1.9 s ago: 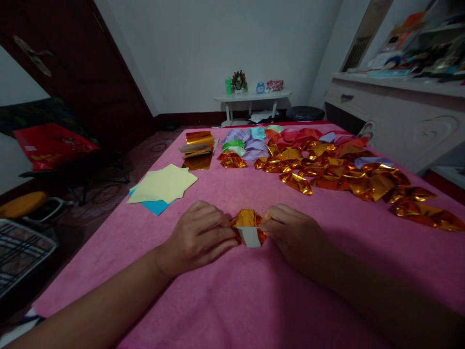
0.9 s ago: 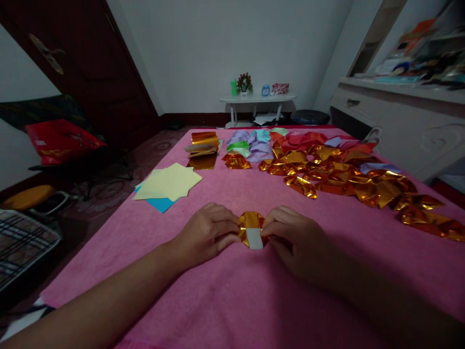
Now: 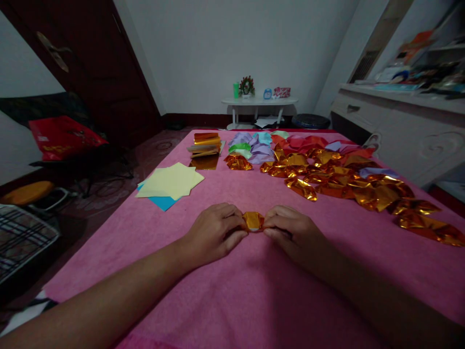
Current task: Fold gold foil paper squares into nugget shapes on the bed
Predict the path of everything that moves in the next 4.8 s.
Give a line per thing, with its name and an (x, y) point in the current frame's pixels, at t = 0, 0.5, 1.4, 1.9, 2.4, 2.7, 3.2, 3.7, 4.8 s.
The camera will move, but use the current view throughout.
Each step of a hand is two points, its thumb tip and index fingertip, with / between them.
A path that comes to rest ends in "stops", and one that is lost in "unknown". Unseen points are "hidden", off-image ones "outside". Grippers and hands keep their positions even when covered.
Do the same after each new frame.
gold foil paper nugget: (253, 222) (252, 222) (246, 234) (252, 231) (246, 230) (249, 226) (250, 226) (252, 224) (246, 222)
left hand: (246, 233)/(248, 230) (245, 220)/(240, 214) (246, 201)/(247, 213) (244, 200)/(247, 197) (250, 208)/(253, 201) (250, 208)/(252, 201) (253, 210)/(252, 201) (253, 212)/(253, 204) (239, 199)/(236, 200)
right hand: (270, 229)/(267, 236) (263, 219)/(265, 213) (257, 206)/(255, 211) (265, 197)/(270, 212) (267, 196)/(264, 207) (258, 209)/(257, 200) (258, 206)/(258, 196) (262, 204)/(260, 199) (265, 199)/(268, 214)

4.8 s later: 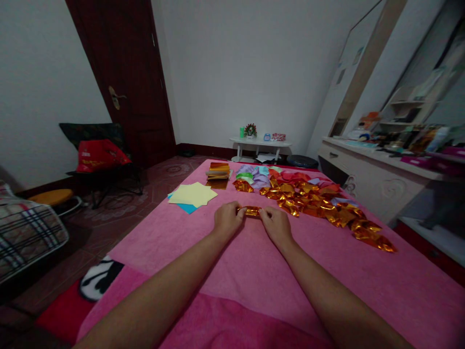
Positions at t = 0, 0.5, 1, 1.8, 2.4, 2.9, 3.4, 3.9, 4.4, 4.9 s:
gold foil paper nugget: (251, 211) (250, 213) (252, 214) (252, 213) (247, 192) (241, 189) stops
pale yellow paper square: (194, 195) (194, 195) (194, 195) (194, 195) (194, 195) (194, 192) (194, 193) (240, 222) (241, 215) (240, 205)
left hand: (245, 208)/(242, 211) (244, 206)/(239, 214) (247, 208)/(244, 215) (246, 205)/(245, 215) (236, 202)/(236, 199) (218, 202)/(207, 187) (204, 199)/(201, 203) (244, 239)/(251, 240) (239, 221)/(239, 224) (238, 210)/(235, 216)
right hand: (262, 210)/(264, 221) (257, 211)/(258, 219) (261, 209)/(258, 220) (261, 207)/(258, 218) (255, 193)/(255, 192) (249, 188)/(250, 186) (244, 196)/(242, 192) (259, 234)/(250, 235) (248, 217)/(247, 214) (248, 207)/(248, 207)

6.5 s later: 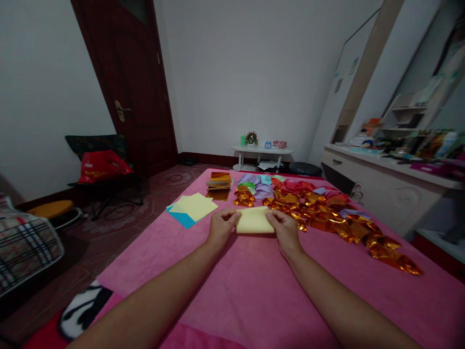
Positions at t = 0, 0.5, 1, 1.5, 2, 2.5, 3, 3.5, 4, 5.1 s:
pale yellow paper square: (255, 221) (254, 222) (253, 220) (256, 220) (256, 220) (257, 220) (257, 220) (257, 220) (257, 221) (251, 233)
left hand: (240, 213)/(241, 215) (240, 215)/(240, 218) (239, 214)/(238, 215) (241, 215)/(240, 217) (243, 218)/(240, 218) (242, 217)/(240, 217) (242, 217)/(240, 217) (243, 217)/(240, 218) (242, 217)/(236, 218) (235, 227)/(239, 224)
right hand: (267, 214)/(264, 213) (268, 213)/(265, 215) (266, 215)/(265, 216) (268, 213)/(269, 216) (268, 213)/(270, 216) (269, 213)/(272, 216) (269, 212)/(272, 216) (269, 213)/(272, 216) (269, 213)/(272, 216) (265, 227)/(265, 227)

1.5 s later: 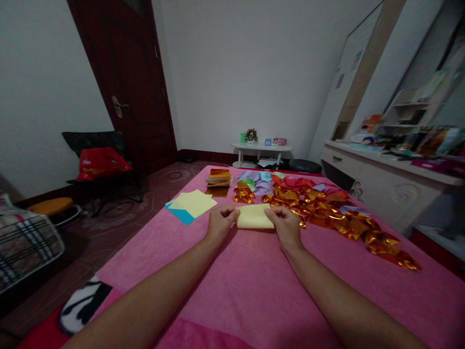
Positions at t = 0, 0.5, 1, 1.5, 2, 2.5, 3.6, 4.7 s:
pale yellow paper square: (255, 216) (256, 216) (256, 216) (256, 216) (256, 217) (256, 217) (251, 229) (249, 221)
left hand: (240, 212)/(240, 213) (242, 214)/(239, 214) (241, 213)/(240, 214) (242, 213)/(239, 213) (243, 214)/(239, 214) (241, 214)/(235, 214) (234, 223)/(238, 220) (246, 212)/(242, 213)
right hand: (267, 210)/(268, 212) (268, 210)/(270, 213) (268, 209)/(271, 212) (269, 209)/(272, 212) (269, 209)/(271, 212) (269, 209)/(271, 212) (264, 224)/(265, 223) (262, 213)/(265, 210)

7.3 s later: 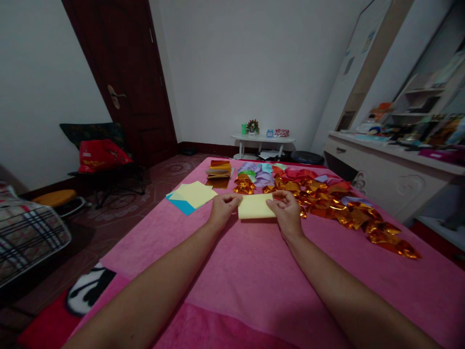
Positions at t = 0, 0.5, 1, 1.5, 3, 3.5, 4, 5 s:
pale yellow paper square: (256, 207) (251, 202) (256, 208) (257, 207) (256, 218) stops
left hand: (242, 198)/(243, 199) (237, 194)/(237, 195) (241, 198)/(243, 197) (243, 198)/(244, 198) (241, 211)/(245, 212) (255, 211)/(255, 213) (256, 226)/(250, 214) (250, 219)/(255, 213)
right hand: (268, 200)/(274, 195) (269, 198)/(268, 202) (272, 199)/(270, 198) (273, 199)/(272, 201) (268, 211)/(268, 211) (268, 211)/(268, 211) (268, 211)/(268, 211) (228, 198)/(240, 188)

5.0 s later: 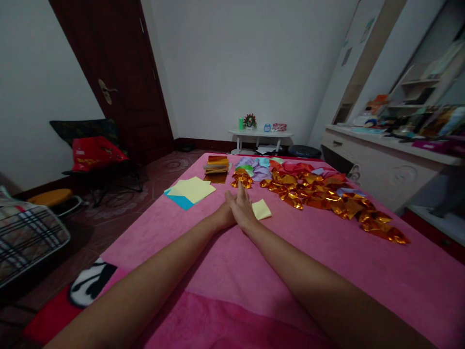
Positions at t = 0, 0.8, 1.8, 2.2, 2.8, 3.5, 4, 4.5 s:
pale yellow paper square: (255, 210) (251, 213) (253, 211) (249, 197) (252, 186) (253, 187) (271, 185) (244, 187)
left hand: (248, 212)/(253, 206) (294, 203)/(283, 195) (255, 218)/(248, 201) (241, 192)/(238, 197) (248, 194)/(246, 200) (255, 194)/(254, 211) (236, 187)/(234, 200) (244, 189)/(244, 196)
right hand: (226, 193)/(238, 183) (263, 216)/(259, 199) (256, 208)/(258, 192) (255, 194)/(255, 192) (257, 191)/(256, 200) (252, 192)/(255, 210) (268, 188)/(267, 200) unknown

